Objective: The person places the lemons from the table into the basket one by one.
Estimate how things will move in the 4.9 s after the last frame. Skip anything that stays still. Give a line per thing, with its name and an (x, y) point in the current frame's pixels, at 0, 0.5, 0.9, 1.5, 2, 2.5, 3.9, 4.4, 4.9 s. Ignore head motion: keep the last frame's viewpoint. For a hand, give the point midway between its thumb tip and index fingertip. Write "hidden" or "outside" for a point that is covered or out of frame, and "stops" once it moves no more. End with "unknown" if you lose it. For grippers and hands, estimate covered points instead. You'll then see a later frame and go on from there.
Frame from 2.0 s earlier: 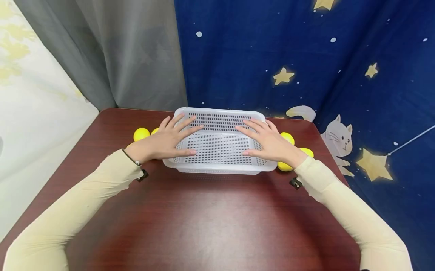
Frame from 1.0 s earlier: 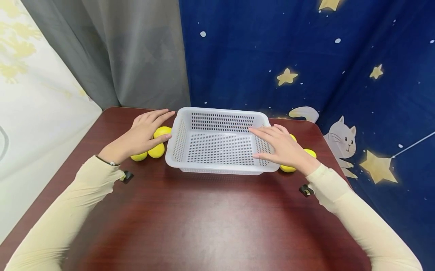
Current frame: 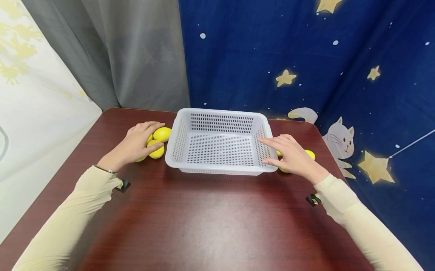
yellow lemon: (156, 150) (156, 150) (156, 150) (156, 150) (156, 149) (156, 149) (157, 140) (156, 131) (159, 125)
left hand: (159, 134) (157, 138) (155, 143) (154, 147) (153, 150) (154, 150) (155, 141) (154, 132) (158, 126)
right hand: (257, 152) (258, 157) (258, 160) (261, 165) (263, 171) stops

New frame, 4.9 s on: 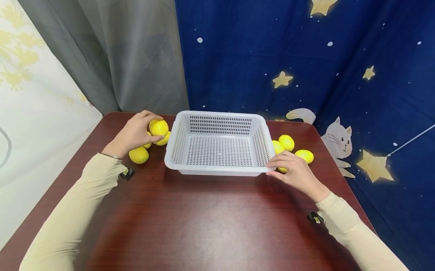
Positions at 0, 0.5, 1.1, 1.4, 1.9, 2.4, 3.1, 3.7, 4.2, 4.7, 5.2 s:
yellow lemon: (158, 128) (167, 122) (181, 116) (189, 115) (202, 114) (211, 118) (214, 128) (223, 131) (234, 133) (240, 134) (244, 136)
left hand: (157, 129) (166, 123) (181, 118) (189, 116) (202, 116) (211, 119) (214, 130) (223, 133) (234, 135) (240, 135) (243, 138)

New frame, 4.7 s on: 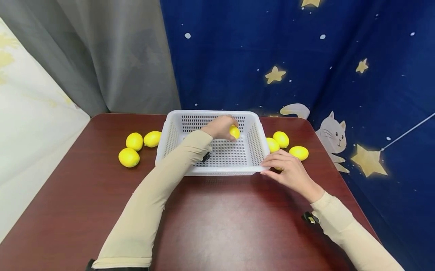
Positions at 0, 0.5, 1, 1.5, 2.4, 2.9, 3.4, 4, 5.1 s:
left hand: (233, 134) (236, 136) (237, 139) (237, 139) (237, 139) (233, 130) (224, 124) (200, 114) (160, 108)

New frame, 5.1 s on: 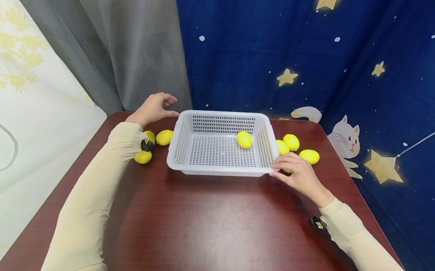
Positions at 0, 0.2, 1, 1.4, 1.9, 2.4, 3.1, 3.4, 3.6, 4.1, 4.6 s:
yellow lemon: (165, 138) (165, 138) (165, 138) (165, 138) (165, 138) (166, 137) (166, 137) (166, 136) (165, 131) (163, 121) (164, 117)
left hand: (173, 108) (168, 110) (161, 129) (161, 133) (164, 134) (164, 137) (164, 136) (164, 135) (163, 131) (160, 122) (162, 117)

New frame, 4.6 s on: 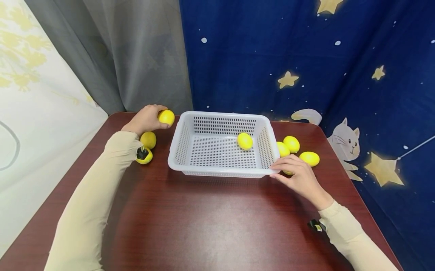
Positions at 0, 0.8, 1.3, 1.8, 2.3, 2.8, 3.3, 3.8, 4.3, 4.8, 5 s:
yellow lemon: (166, 117) (175, 113) (184, 112) (196, 114) (206, 117) (213, 121) (220, 126) (223, 127) (227, 128) (232, 129) (233, 130)
left hand: (164, 118) (173, 112) (182, 112) (193, 114) (205, 117) (212, 121) (219, 127) (222, 128) (226, 129) (230, 130) (231, 131)

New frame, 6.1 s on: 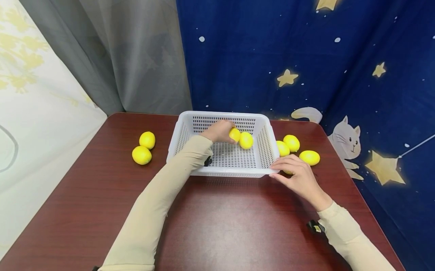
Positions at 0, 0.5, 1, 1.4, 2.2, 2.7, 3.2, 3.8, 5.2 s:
left hand: (232, 136) (233, 138) (232, 139) (232, 140) (232, 141) (231, 136) (224, 122) (212, 120) (158, 122)

